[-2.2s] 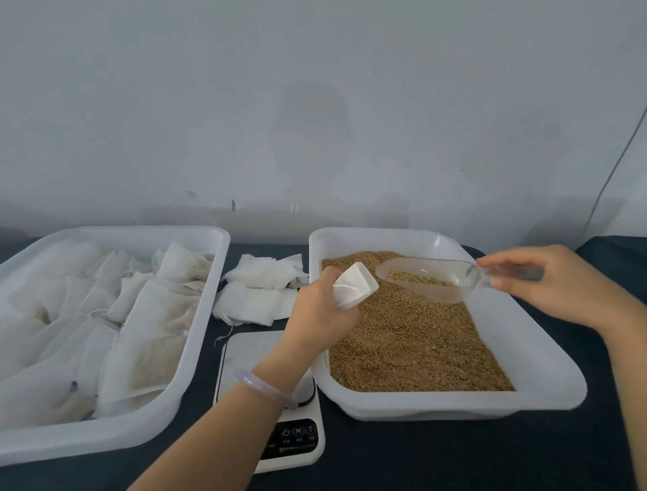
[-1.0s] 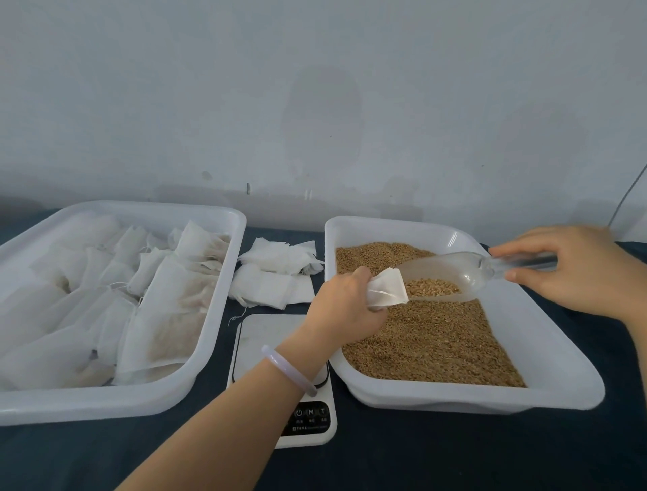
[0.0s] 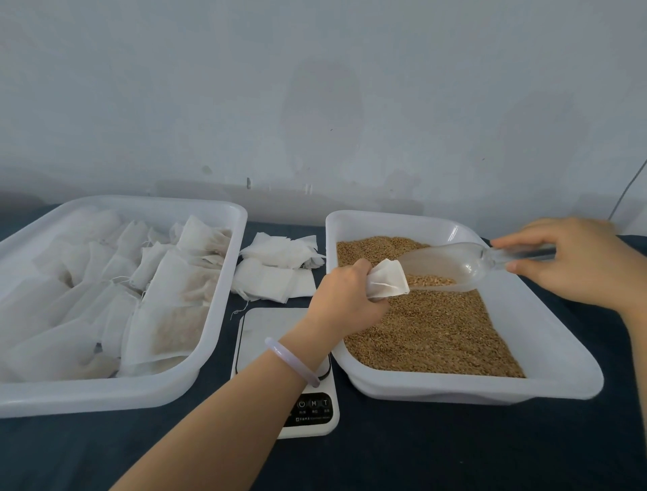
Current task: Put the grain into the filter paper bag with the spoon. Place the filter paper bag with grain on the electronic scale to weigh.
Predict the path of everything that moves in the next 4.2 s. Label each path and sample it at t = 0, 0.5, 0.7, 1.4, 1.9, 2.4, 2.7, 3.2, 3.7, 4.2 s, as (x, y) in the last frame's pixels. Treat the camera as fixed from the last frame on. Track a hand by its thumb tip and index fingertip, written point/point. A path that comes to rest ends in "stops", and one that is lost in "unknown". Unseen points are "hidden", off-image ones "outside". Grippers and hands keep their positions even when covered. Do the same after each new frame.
clear plastic scoop: (460, 265) (460, 272) (457, 284) (409, 326) stops
white filter paper bag: (384, 281) (383, 281) (373, 271) (316, 277) (279, 297) (277, 325) (281, 325) (283, 329) (282, 326) (280, 324)
left hand: (380, 293)/(367, 285) (381, 292)/(366, 285) (379, 283)/(364, 279) (327, 243)/(353, 274) (278, 277)/(267, 301) (278, 322)/(267, 325) (275, 326)/(265, 328) (283, 329)/(275, 316) (279, 322)/(279, 309) (277, 314)/(278, 309)
right hand: (501, 266)/(484, 248) (503, 277)/(487, 258) (491, 299)/(481, 276) (354, 283)/(350, 257) (277, 292)/(289, 289) (280, 316)/(290, 318) (296, 311)/(303, 322) (287, 319)/(285, 324) (283, 311)/(288, 308) (286, 311)/(286, 307)

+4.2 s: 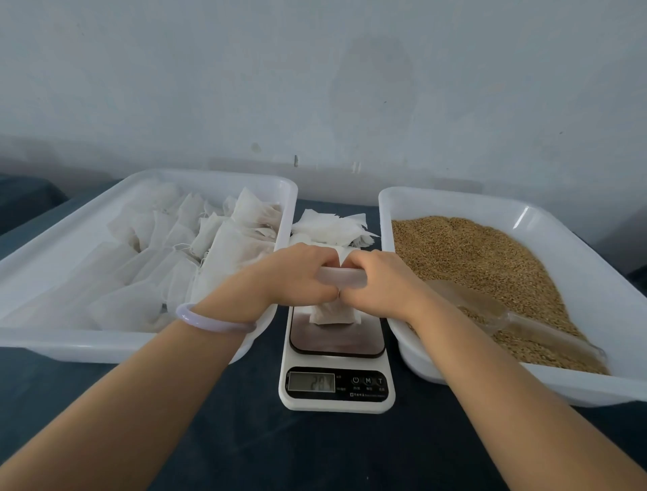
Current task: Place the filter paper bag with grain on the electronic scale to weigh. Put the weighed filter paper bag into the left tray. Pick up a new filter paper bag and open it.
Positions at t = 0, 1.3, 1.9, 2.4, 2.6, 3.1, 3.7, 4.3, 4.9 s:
white filter paper bag: (336, 297) (337, 292) (321, 230) (247, 208) (249, 207) (249, 217) stops
left hand: (332, 286)/(334, 281) (338, 295)/(335, 277) (320, 230)/(306, 241) (241, 212)/(241, 222) (253, 218)/(256, 227) (230, 218)/(237, 226) (318, 235)/(335, 230) (304, 259)/(330, 255) (298, 239)/(317, 229)
right hand: (341, 284)/(341, 280) (347, 273)/(343, 278) (327, 236)/(339, 202) (265, 231)/(266, 231) (263, 242)/(257, 235) (266, 263)/(263, 270) (340, 269)/(325, 268) (334, 276)/(325, 273) (323, 260)/(325, 246)

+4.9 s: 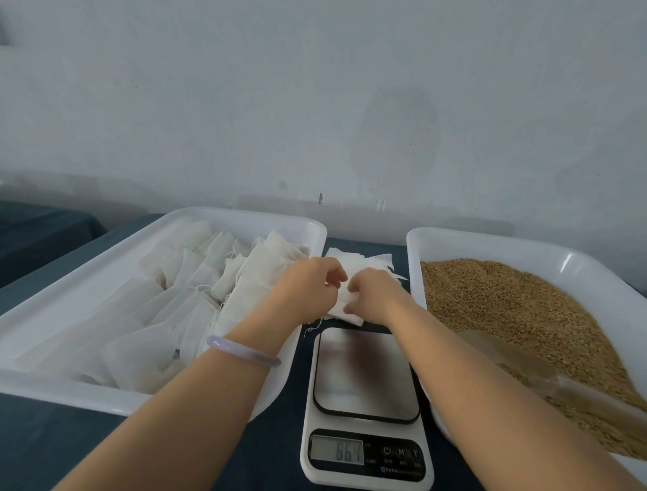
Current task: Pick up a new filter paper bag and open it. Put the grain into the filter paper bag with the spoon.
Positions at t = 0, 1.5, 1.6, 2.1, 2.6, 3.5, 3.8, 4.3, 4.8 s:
clear plastic scoop: (528, 368) (528, 368) (528, 368) (528, 368) (528, 368) (528, 368) (528, 368) (528, 368) (532, 356)
white filter paper bag: (349, 302) (364, 320) (365, 315) (368, 310) (346, 327) (369, 313) (363, 327) (369, 320) (371, 312)
left hand: (324, 283)/(344, 273) (371, 311)/(373, 295) (371, 312)/(371, 294) (372, 304)/(370, 279) (365, 320)/(370, 306) (362, 338)/(381, 323) (381, 361)/(390, 316) (381, 351)/(376, 342) (396, 321)/(391, 324)
right hand: (349, 304)/(351, 289) (380, 301)/(383, 276) (384, 299)/(381, 281) (383, 297)/(385, 317) (371, 323)/(369, 323) (389, 311)/(412, 334) (390, 331)/(420, 344) (536, 374)/(525, 347) (557, 364)/(547, 350)

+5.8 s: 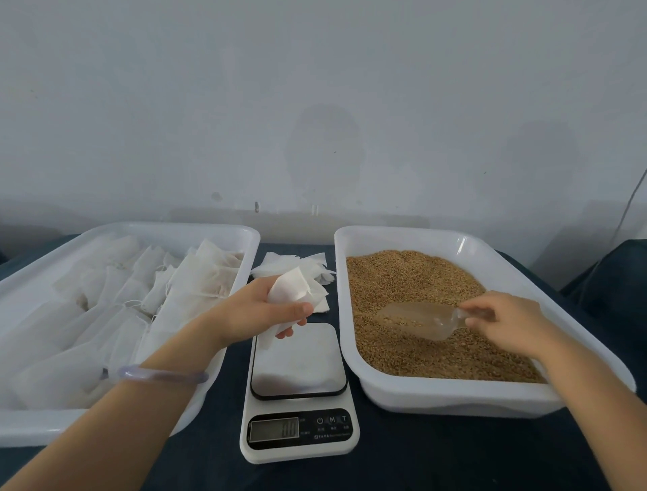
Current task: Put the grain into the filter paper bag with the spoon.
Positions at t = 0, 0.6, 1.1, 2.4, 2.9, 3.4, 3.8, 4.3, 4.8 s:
clear plastic scoop: (432, 321) (443, 299) (483, 281) (458, 265) (453, 252) (462, 295) (421, 340) (458, 317) (467, 262)
white filter paper bag: (291, 299) (384, 280) (391, 289) (402, 301) (399, 296) (387, 287) (384, 287) (389, 292) (391, 295)
left hand: (314, 308)/(309, 306) (407, 285)/(398, 270) (411, 299)/(392, 283) (434, 309)/(394, 300) (423, 311)/(390, 288) (396, 303)/(384, 276) (397, 301)/(380, 281) (392, 308)/(381, 281) (398, 311)/(385, 282)
right hand: (461, 320)/(452, 305) (463, 308)/(458, 290) (524, 292)/(507, 270) (497, 234)/(468, 227) (503, 227)/(471, 216) (500, 286)/(483, 272) (441, 335)/(429, 322) (493, 316)/(476, 300) (516, 254)/(498, 236)

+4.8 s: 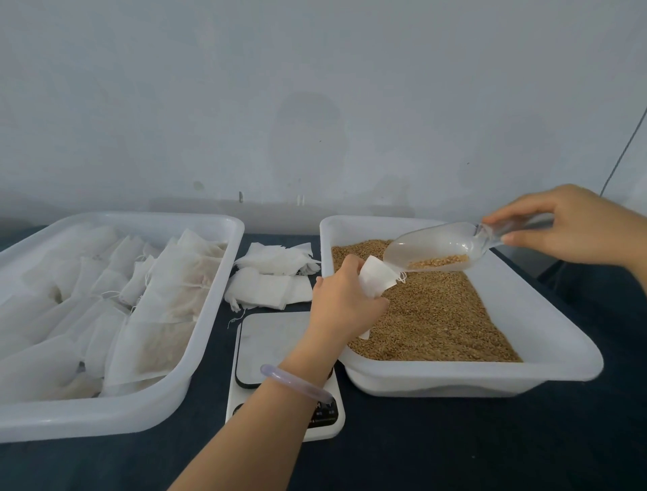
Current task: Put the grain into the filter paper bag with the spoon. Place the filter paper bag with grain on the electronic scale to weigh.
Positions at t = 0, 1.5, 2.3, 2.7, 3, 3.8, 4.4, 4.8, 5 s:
clear plastic scoop: (450, 247) (445, 241) (413, 323) stops
white filter paper bag: (376, 281) (379, 283) (340, 267) (303, 284) (284, 298) (283, 335) (283, 323) stops
left hand: (383, 298)/(370, 269) (387, 295)/(371, 270) (342, 228)/(376, 221) (309, 268)/(318, 248) (289, 313)/(285, 303) (276, 339)/(266, 331) (283, 326)/(284, 308) stops
right hand: (497, 239)/(479, 222) (493, 233)/(474, 217) (380, 276)/(363, 265) (299, 288)/(305, 288) (284, 317)/(290, 296) (289, 338)/(304, 328) (281, 324)/(282, 311) (283, 324)/(270, 294) (282, 325)/(271, 295)

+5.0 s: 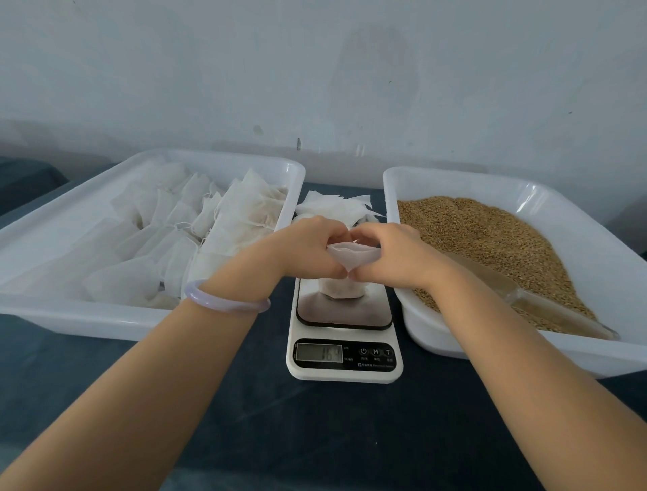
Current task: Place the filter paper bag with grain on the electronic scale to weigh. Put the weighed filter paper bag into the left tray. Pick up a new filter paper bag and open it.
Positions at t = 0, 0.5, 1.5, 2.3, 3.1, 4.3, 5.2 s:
clear plastic scoop: (492, 283) (492, 283) (492, 283) (492, 283) (494, 284) (484, 269) (524, 221)
white filter paper bag: (348, 269) (350, 257) (352, 237) (351, 230) (355, 232) (356, 233) (441, 215)
left hand: (345, 271)/(348, 255) (346, 247)/(338, 252) (355, 272)/(358, 259) (356, 270)/(363, 249) (360, 263)/(357, 256) (360, 271)/(358, 255) (427, 236)/(435, 211)
right hand: (346, 270)/(335, 239) (344, 250)/(342, 223) (366, 208)/(386, 219) (362, 217)/(360, 214) (523, 318)/(518, 298) (521, 281)/(509, 258) (549, 245)/(546, 222)

